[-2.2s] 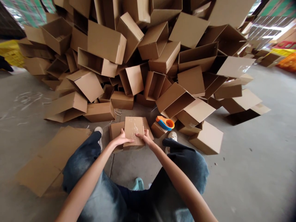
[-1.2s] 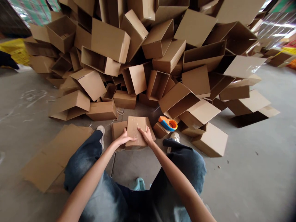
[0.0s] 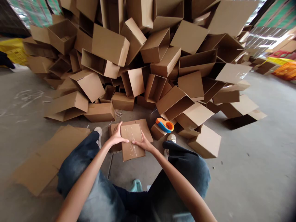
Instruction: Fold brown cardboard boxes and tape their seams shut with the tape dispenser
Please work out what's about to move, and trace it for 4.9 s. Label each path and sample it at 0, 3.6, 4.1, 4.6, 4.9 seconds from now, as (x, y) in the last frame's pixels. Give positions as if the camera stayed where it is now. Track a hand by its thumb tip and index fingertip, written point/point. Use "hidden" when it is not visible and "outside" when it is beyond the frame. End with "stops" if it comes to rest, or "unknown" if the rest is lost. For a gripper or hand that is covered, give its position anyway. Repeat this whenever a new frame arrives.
small brown cardboard box: (132, 141) (132, 148) (138, 153) (137, 139) (133, 137)
left hand: (128, 141)/(122, 122) (123, 146)/(121, 143) (133, 150)/(133, 146) (128, 137)/(129, 134) (130, 134)/(126, 130)
right hand: (134, 142)/(137, 128) (135, 138)/(142, 129) (135, 147)/(143, 136) (140, 132)/(150, 122) (136, 137)/(145, 125)

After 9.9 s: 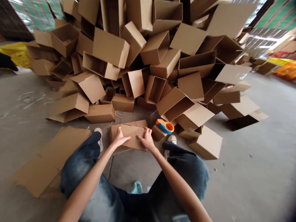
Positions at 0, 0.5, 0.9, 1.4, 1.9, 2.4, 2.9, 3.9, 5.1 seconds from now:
right hand: (138, 135)/(143, 128) (138, 135)/(144, 128) (138, 136)/(144, 129) (138, 137)/(144, 128) (144, 137)/(143, 126) (139, 139)/(143, 126) (140, 140)/(141, 127) (145, 142)/(143, 126) (141, 139)/(142, 125)

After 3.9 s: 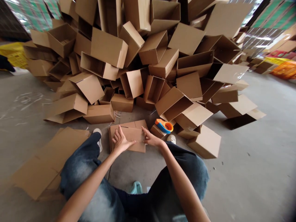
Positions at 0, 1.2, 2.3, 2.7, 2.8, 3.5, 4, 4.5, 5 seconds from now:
left hand: (134, 141)/(119, 126) (131, 138)/(120, 123) (133, 136)/(118, 125) stops
right hand: (145, 142)/(142, 126) (140, 139)/(141, 125) stops

